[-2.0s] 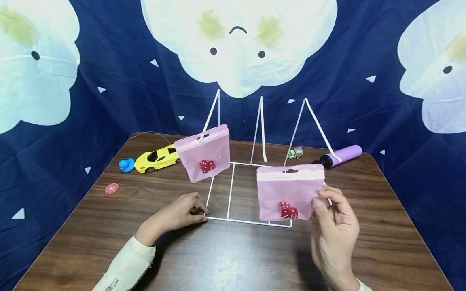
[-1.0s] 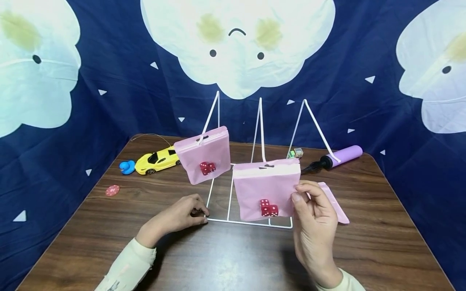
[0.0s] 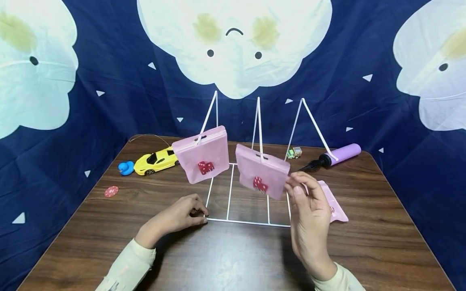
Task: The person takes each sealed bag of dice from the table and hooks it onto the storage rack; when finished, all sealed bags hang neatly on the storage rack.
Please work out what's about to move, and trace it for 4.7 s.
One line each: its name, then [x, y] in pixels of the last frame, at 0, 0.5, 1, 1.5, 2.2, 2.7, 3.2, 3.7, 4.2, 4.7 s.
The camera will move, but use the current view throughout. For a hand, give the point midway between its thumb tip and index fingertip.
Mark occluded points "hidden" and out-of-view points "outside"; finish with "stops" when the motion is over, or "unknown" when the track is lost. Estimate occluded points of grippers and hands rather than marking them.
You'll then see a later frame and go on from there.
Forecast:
right hand: [289, 182] [294, 183] [295, 180] [300, 184] [313, 187] [327, 187] [337, 188] [344, 194] [347, 199] [336, 205]

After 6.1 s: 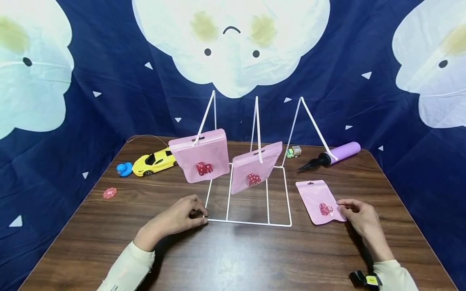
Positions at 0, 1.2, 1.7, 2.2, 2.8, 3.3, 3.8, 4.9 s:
pink sealed bag of red dice: [320, 202] [322, 208] [324, 205] [339, 192] [363, 181] [370, 180] [366, 185] [342, 192]
right hand: [335, 207] [336, 208] [340, 204] [355, 193] [381, 189] [385, 189] [384, 193] [360, 197]

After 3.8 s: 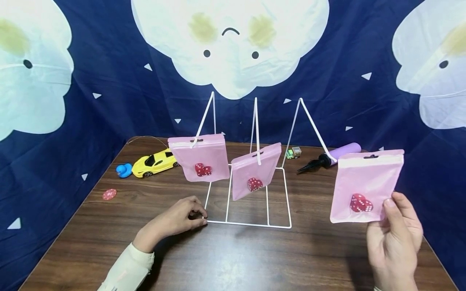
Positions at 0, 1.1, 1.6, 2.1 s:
pink sealed bag of red dice: [366, 187] [341, 193] [331, 190] [319, 165]
right hand: [384, 195] [360, 199] [352, 199] [357, 194]

